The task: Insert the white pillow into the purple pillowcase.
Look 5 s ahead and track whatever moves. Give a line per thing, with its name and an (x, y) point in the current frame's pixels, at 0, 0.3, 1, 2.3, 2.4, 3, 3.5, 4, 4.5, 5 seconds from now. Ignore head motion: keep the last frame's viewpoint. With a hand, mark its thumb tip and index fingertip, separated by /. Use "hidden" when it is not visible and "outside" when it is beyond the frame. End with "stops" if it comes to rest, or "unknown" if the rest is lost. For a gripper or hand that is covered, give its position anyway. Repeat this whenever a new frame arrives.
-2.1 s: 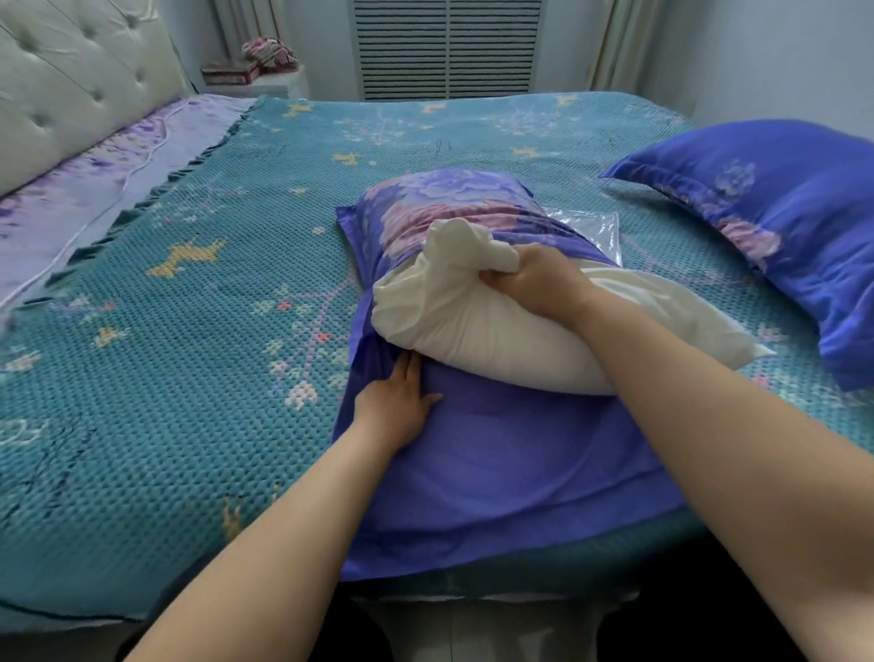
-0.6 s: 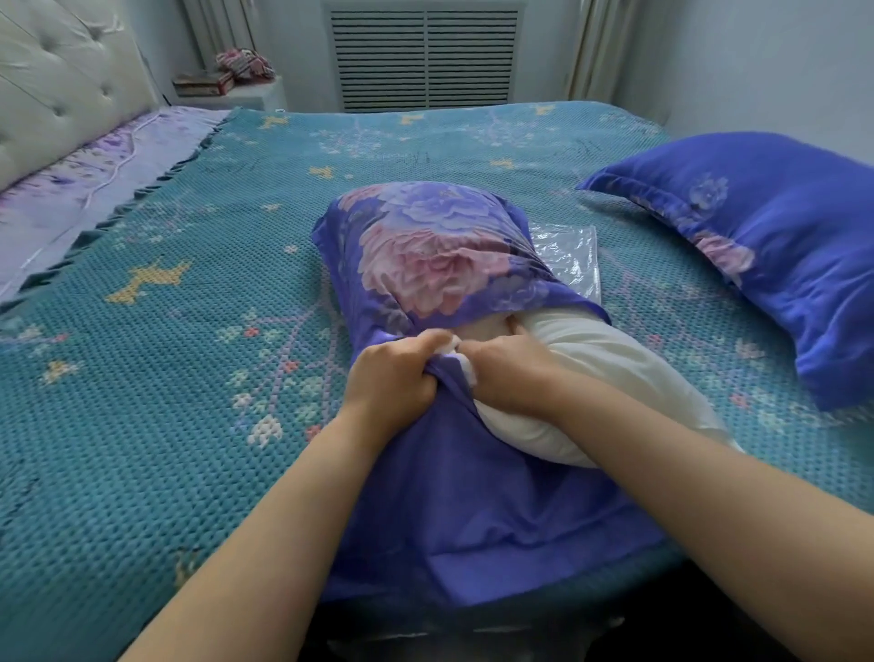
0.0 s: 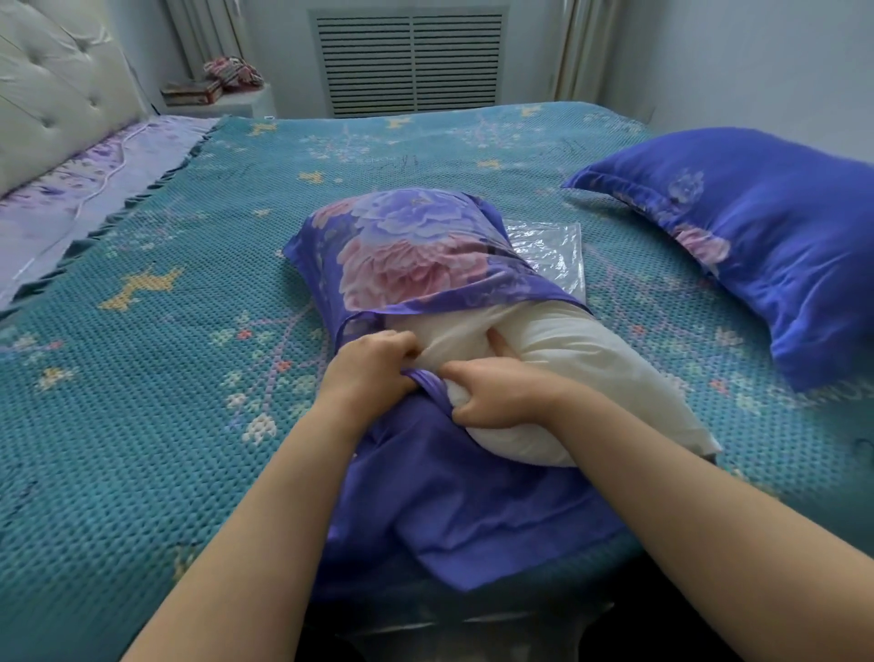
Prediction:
white pillow: (567, 371) (519, 378) (500, 311) (462, 319) (465, 316) (482, 317) hidden hidden hidden hidden
purple floral pillowcase: (437, 389) (426, 412) (481, 422) (486, 377) (497, 373) (473, 366) (459, 343) (460, 357) (440, 333) (443, 339)
left hand: (411, 372)/(414, 351) (404, 377)/(405, 377) (490, 328)/(463, 269) (494, 378)/(483, 382) (491, 371)/(480, 378) (434, 339)/(439, 297) (406, 315)/(390, 328) (384, 348)/(347, 357) (309, 319)/(309, 306) (554, 370)/(535, 338)
right hand: (455, 404)/(441, 383) (547, 348)/(588, 314) (599, 306)/(582, 318) (559, 342)/(571, 271) (555, 346)/(547, 298) (503, 366)/(560, 371) (512, 316)/(514, 319) (540, 334)/(567, 353) (537, 314)/(574, 296) (581, 437)/(575, 468)

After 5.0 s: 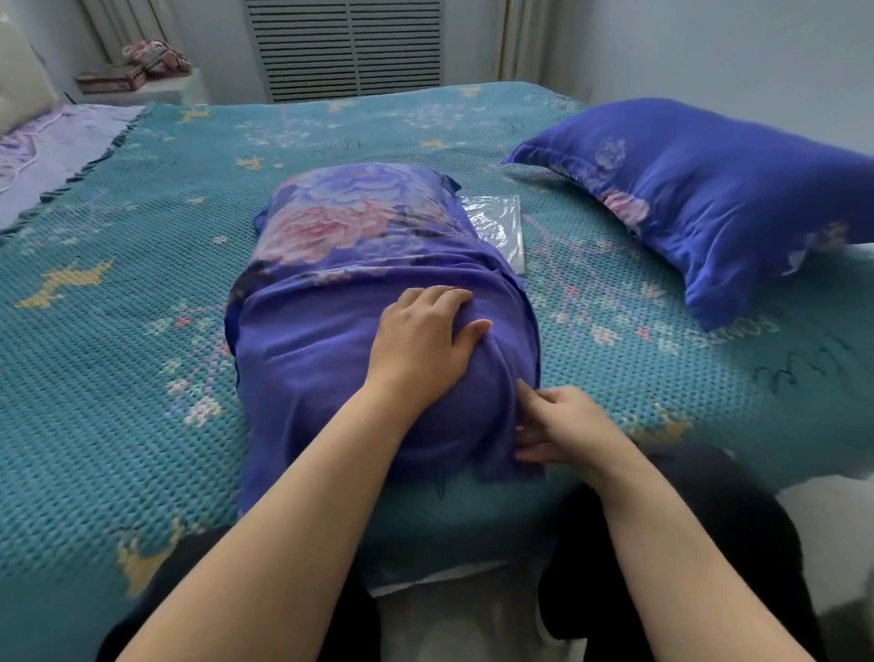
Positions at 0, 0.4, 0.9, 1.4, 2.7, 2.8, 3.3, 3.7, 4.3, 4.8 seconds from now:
purple floral pillowcase: (376, 300) (389, 294) (384, 300) (378, 298) (395, 289) (398, 291) (397, 293) (389, 292) (406, 302) (400, 301)
left hand: (481, 320)/(464, 294) (484, 332)/(469, 309) (468, 330)/(463, 335) (439, 345)/(444, 347) (449, 318)/(441, 321) (452, 320)/(443, 324) (430, 306)/(426, 313) (423, 300)/(424, 324) (550, 374)/(535, 351) (521, 400)/(520, 400)
right hand: (512, 382)/(509, 411) (554, 397)/(561, 391) (524, 371)/(495, 383) (466, 376)/(453, 354) (496, 443)/(504, 422) (508, 442)/(518, 421) (545, 386)/(573, 419) (490, 415)/(499, 420) (514, 296)/(496, 286) (510, 280)/(496, 276)

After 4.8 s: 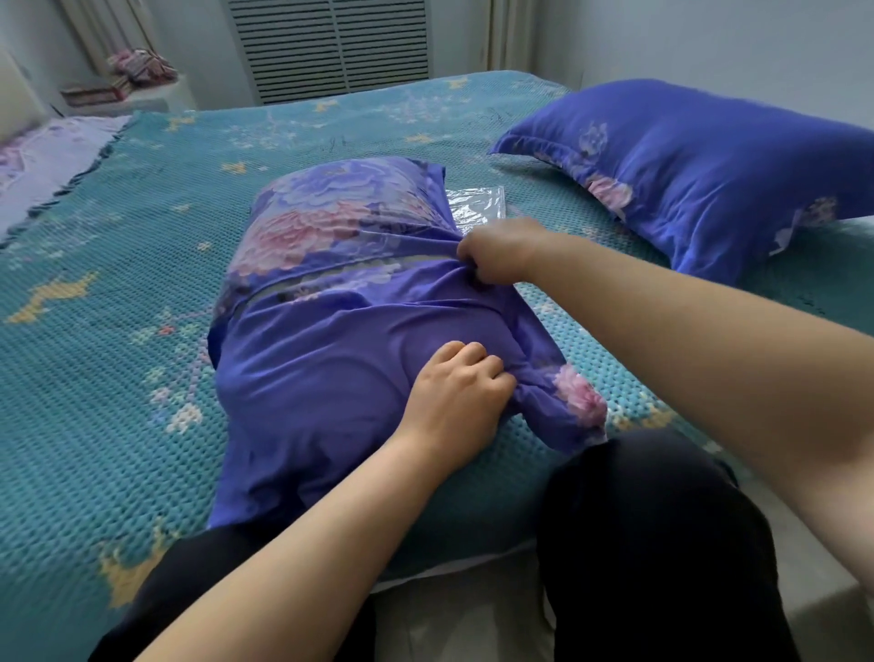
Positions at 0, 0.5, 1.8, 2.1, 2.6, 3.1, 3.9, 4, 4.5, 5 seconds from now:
white pillow: hidden hidden hidden hidden (347, 284) (360, 301) (321, 289) (316, 283) hidden hidden
purple floral pillowcase: (369, 300) (364, 292) (406, 286) (405, 280) (409, 280) (416, 284) (380, 327) (373, 302) (358, 313) (351, 319)
left hand: (493, 395)/(493, 395) (507, 373)/(493, 347) (354, 372)/(356, 376) (354, 340)/(353, 350) (361, 333)/(362, 343) (437, 376)/(404, 364) (317, 400)/(325, 376) (303, 404)/(310, 385) (306, 454)/(295, 436) (280, 401)/(251, 408)
right hand: (482, 273)/(469, 270) (447, 255)/(451, 233) (412, 365)/(439, 359) (402, 320)/(422, 320) (397, 321)/(402, 328) (412, 323)/(423, 341) (334, 333)/(363, 328) (321, 340)/(346, 334) (329, 277)/(329, 264) (321, 387)/(339, 349)

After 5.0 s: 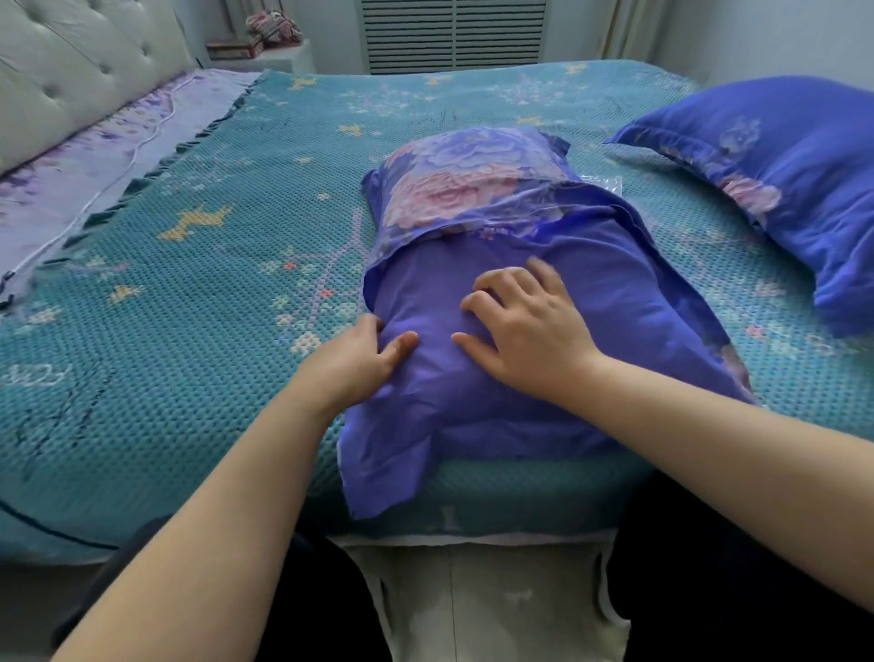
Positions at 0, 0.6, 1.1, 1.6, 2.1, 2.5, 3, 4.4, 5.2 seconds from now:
purple floral pillowcase: (492, 273) (514, 259) (517, 226) (526, 237) (520, 250) (523, 242) (512, 248) (525, 249) outside
left hand: (413, 338)/(378, 342) (462, 243)/(444, 227) (421, 213)/(423, 204) (511, 221)/(489, 211) (475, 251)/(445, 244) (478, 248)/(465, 224) (400, 261)/(378, 279) (464, 248)/(408, 239) (651, 148)/(655, 177)
right hand: (459, 330)/(476, 300) (556, 222)/(555, 218) (545, 201)/(554, 199) (557, 227)/(572, 202) (568, 241)/(602, 239) (501, 251)/(493, 216) (592, 231)/(609, 230) (598, 240)/(589, 282) outside

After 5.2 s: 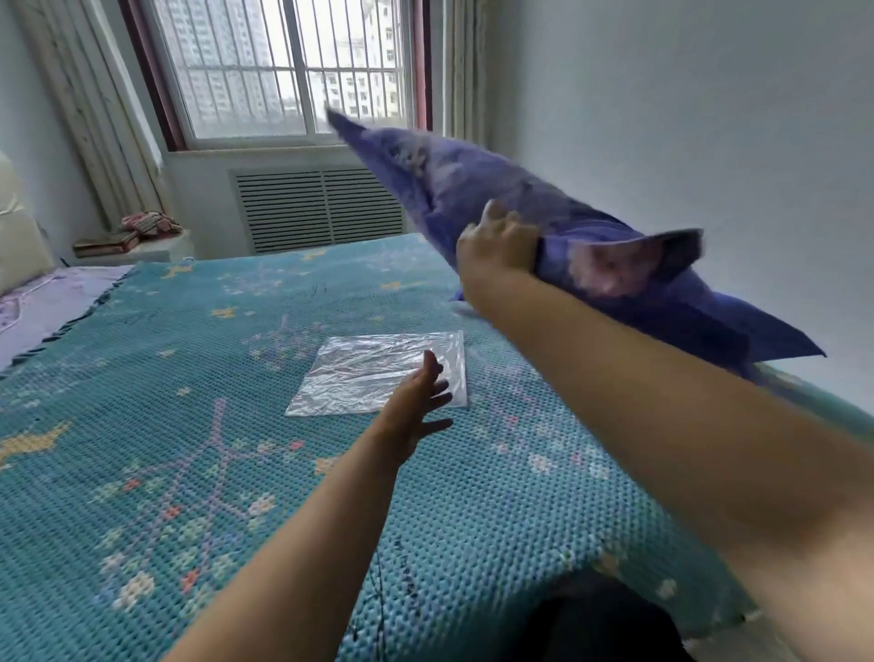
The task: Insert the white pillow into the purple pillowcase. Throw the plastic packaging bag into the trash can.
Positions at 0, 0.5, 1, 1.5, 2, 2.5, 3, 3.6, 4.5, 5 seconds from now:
purple floral pillowcase: (546, 232) (553, 340) (549, 344) (553, 350) (553, 350) (547, 351) (535, 355) stops
clear plastic packaging bag: (382, 371) (382, 371) (382, 371) (382, 371) (382, 371) (382, 371) (318, 421) (280, 526) (282, 499) (530, 606)
left hand: (431, 352)/(448, 364) (439, 390)/(436, 397) (514, 428)/(481, 395) (539, 503)/(542, 503) (505, 477)/(507, 486) (395, 399)/(396, 400) (278, 436)/(285, 450) (247, 545)/(251, 532) (230, 452)/(224, 409) (377, 497)/(376, 494)
right hand: (481, 238)/(480, 224) (483, 392)/(510, 345) (530, 365)/(553, 335) (651, 378)/(680, 417) (502, 419)/(509, 399) (458, 409)/(461, 411) (427, 422)/(428, 425) (394, 464)/(415, 472) (423, 434)/(439, 357) (624, 507)/(625, 487)

